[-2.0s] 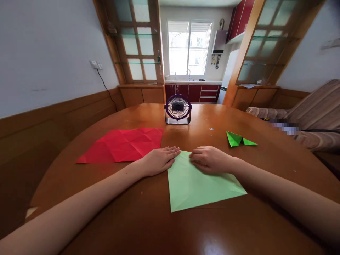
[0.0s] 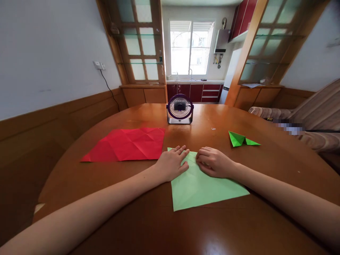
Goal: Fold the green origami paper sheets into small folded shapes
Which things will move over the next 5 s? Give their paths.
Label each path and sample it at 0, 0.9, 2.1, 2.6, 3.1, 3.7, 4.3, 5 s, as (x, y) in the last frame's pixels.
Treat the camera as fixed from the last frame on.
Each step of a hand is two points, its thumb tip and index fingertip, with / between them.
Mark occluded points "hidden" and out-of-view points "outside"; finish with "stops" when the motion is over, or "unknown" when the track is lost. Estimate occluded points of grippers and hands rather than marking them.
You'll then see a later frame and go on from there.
left hand: (188, 163)/(190, 151) (183, 161)/(186, 150) (171, 152)/(175, 144) (169, 149)/(175, 150) (176, 154)/(183, 150) (184, 154)/(193, 154) (177, 150)/(187, 154) (171, 149)/(177, 154)

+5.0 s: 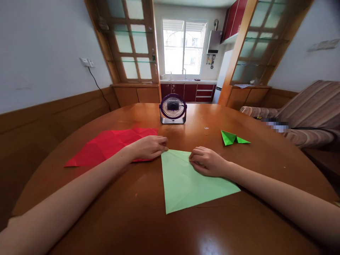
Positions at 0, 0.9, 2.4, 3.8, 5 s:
left hand: (163, 150)/(169, 155) (157, 147)/(159, 150) (160, 152)/(160, 151) (178, 160)/(181, 153) (168, 156)/(171, 151)
right hand: (193, 163)/(192, 166) (193, 163)/(192, 166) (177, 153)/(174, 156) (197, 161)/(190, 161) (203, 169)/(192, 161)

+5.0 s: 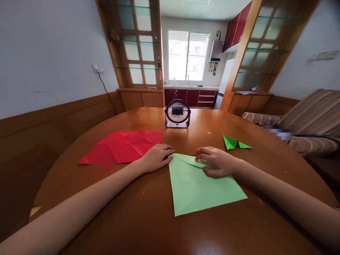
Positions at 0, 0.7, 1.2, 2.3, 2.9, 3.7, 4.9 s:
light green origami paper sheet: (202, 182) (203, 176) (189, 158) (194, 160) (188, 150) (187, 148) (186, 147)
left hand: (174, 157)/(176, 152) (178, 157)/(181, 153) (169, 150)/(173, 150) (177, 164)/(181, 157) (181, 166)/(182, 161) (179, 164)/(180, 165) (177, 160)/(174, 164)
right hand: (206, 170)/(195, 162) (197, 147)/(194, 147) (189, 152)/(185, 141) (195, 160)/(187, 152) (198, 169)/(189, 164) (205, 166)/(197, 165) (198, 146)/(200, 145)

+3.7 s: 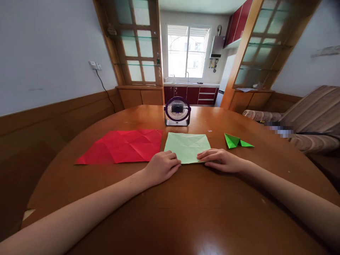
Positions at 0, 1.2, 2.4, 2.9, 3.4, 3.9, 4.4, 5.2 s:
light green origami paper sheet: (188, 147) (186, 146) (186, 146) (187, 146) (200, 168) (198, 160) (197, 157) (196, 154)
left hand: (180, 164)/(180, 166) (177, 160)/(174, 164) (183, 169)/(189, 163) (179, 163)/(183, 151) (170, 157)/(177, 162) (183, 176)/(185, 162) (183, 177)/(183, 163) (184, 171)/(182, 170)
right hand: (207, 166)/(198, 165) (199, 145)/(201, 144) (197, 145)/(198, 140) (201, 145)/(200, 134) (201, 155)/(195, 152) (199, 154)/(196, 149) (202, 159)/(195, 153) (204, 173)/(193, 157)

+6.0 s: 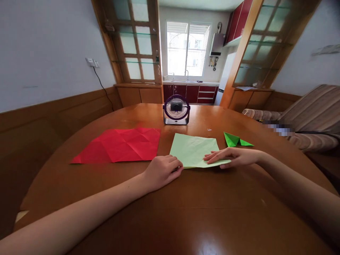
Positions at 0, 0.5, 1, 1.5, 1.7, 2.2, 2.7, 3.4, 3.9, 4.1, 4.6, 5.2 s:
left hand: (182, 167)/(181, 170) (181, 166)/(181, 165) (182, 165)/(183, 163) (181, 165)/(186, 166) (181, 166)/(185, 165) (178, 171)/(179, 167) (177, 170)/(179, 167) (180, 168)/(177, 168) (177, 170)/(182, 170) (176, 170)/(183, 168) (176, 170)/(183, 169) (183, 174)/(189, 167)
right hand: (222, 171)/(207, 164) (212, 149)/(215, 156) (206, 151)/(206, 144) (205, 152)/(199, 151) (206, 152)/(199, 151) (206, 152)/(200, 151) (207, 151)/(200, 149) (193, 158)/(186, 155) (189, 158)/(191, 159) stops

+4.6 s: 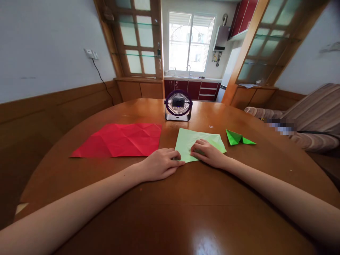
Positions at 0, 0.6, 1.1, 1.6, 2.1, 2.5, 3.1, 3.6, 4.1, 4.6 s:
left hand: (178, 167)/(185, 166) (185, 170)/(191, 163) (177, 166)/(178, 172) (170, 159)/(172, 168) (169, 166)/(179, 170) (171, 166)/(179, 170) (181, 170)/(186, 166) (185, 172)/(189, 164) (186, 169)/(189, 164) (183, 167)/(189, 164)

